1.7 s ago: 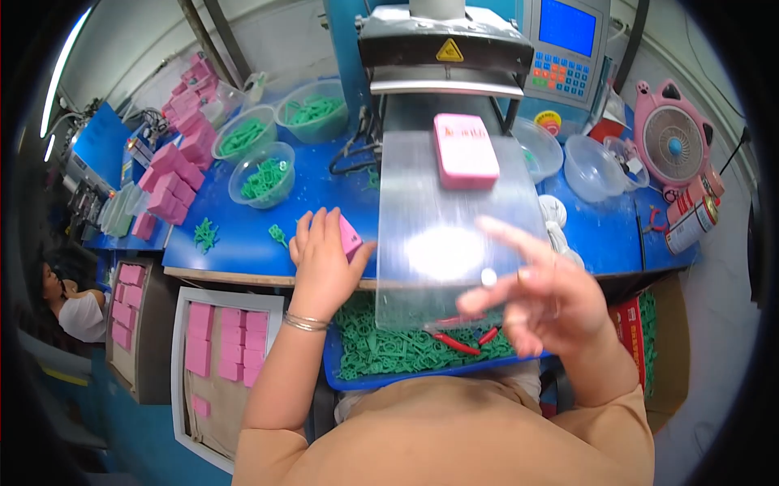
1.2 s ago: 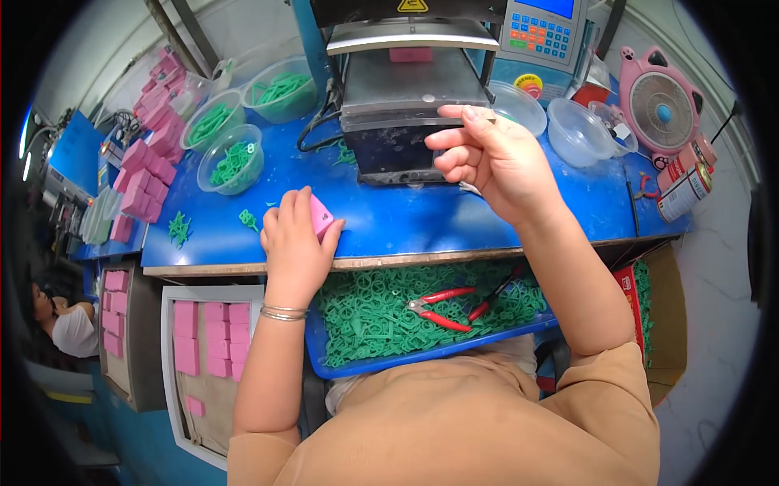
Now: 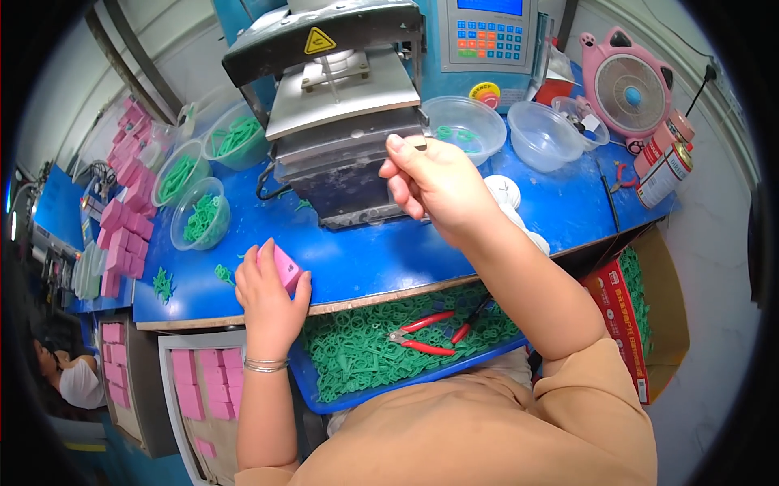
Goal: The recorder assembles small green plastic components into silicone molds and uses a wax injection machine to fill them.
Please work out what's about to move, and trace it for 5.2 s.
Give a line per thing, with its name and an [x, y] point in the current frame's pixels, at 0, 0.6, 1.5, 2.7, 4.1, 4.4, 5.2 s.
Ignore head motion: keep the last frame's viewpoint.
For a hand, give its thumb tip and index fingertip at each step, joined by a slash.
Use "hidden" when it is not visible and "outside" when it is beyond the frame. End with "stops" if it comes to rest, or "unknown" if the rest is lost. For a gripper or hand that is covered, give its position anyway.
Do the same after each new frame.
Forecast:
pink silicone mold with red writing: [206, 448] [206, 448] [201, 447] [220, 386] [342, 332] [347, 334] [346, 326]
small pink silicone mold: [284, 267] [190, 372] [225, 427] stops
left hand: [300, 277]/[266, 241] [217, 376]/[170, 367] [225, 433]/[202, 435] [229, 396]/[213, 376] [359, 351]/[331, 309] [349, 351]/[330, 314] [392, 366]/[334, 295]
right hand: [391, 137]/[386, 173] [382, 250]/[404, 250] [405, 227]/[421, 235] [360, 309]/[361, 302] [360, 344]/[353, 327] [378, 324]/[353, 312] [370, 335]/[363, 315]

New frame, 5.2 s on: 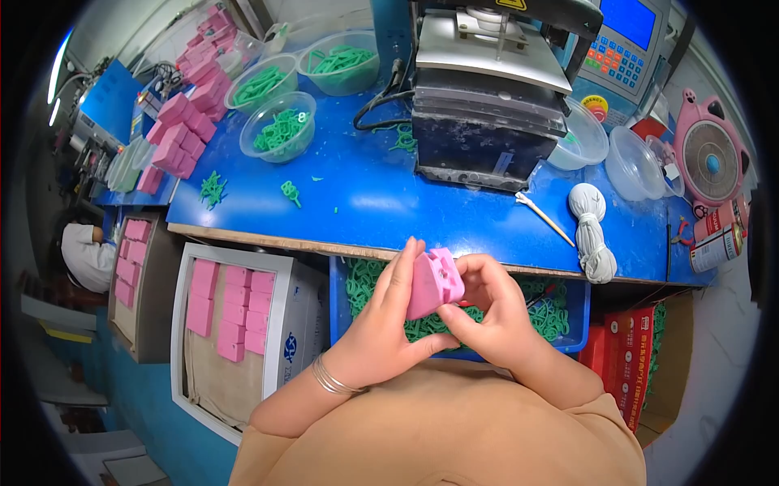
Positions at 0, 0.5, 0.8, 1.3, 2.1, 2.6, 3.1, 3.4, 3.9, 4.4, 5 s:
pink silicone mold with red writing: [433, 282] [438, 305] [440, 319] [424, 303] [433, 291] [436, 299] [438, 300] [420, 296] [400, 325] [412, 324] [397, 223]
green wax casting: hidden hidden hidden hidden hidden [426, 306] [424, 304] [396, 292] [399, 307] [426, 317] [462, 284]
left hand: [452, 335]/[421, 247] [432, 318]/[419, 285] [434, 336]/[428, 307] [434, 319]/[414, 279] [429, 311]/[400, 227] [416, 314]/[397, 241] [437, 337]/[413, 275] [368, 314]/[401, 245] [360, 260]/[412, 283] [382, 267]/[425, 284] [450, 307]/[446, 246]
right hand: [448, 298]/[445, 275] [444, 320]/[443, 290] [443, 333]/[443, 303] [432, 315]/[453, 295] [443, 305]/[432, 296] [475, 282]/[463, 291] [491, 257]/[448, 267] [485, 277]/[442, 286] [430, 333]/[453, 315] [452, 303]/[451, 291] [490, 294]/[500, 282]

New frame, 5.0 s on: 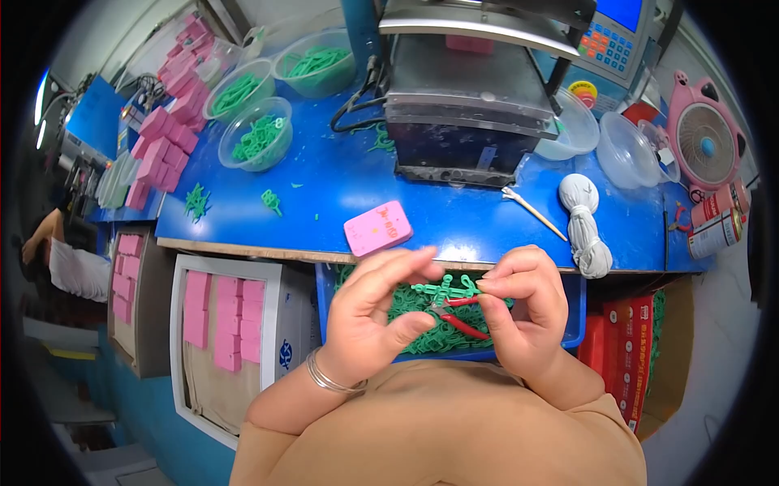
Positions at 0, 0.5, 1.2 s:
green wax casting: [446, 290] [442, 301] [440, 307]
left hand: [432, 316]/[426, 252] [425, 315]/[433, 290] [413, 318]/[415, 293]

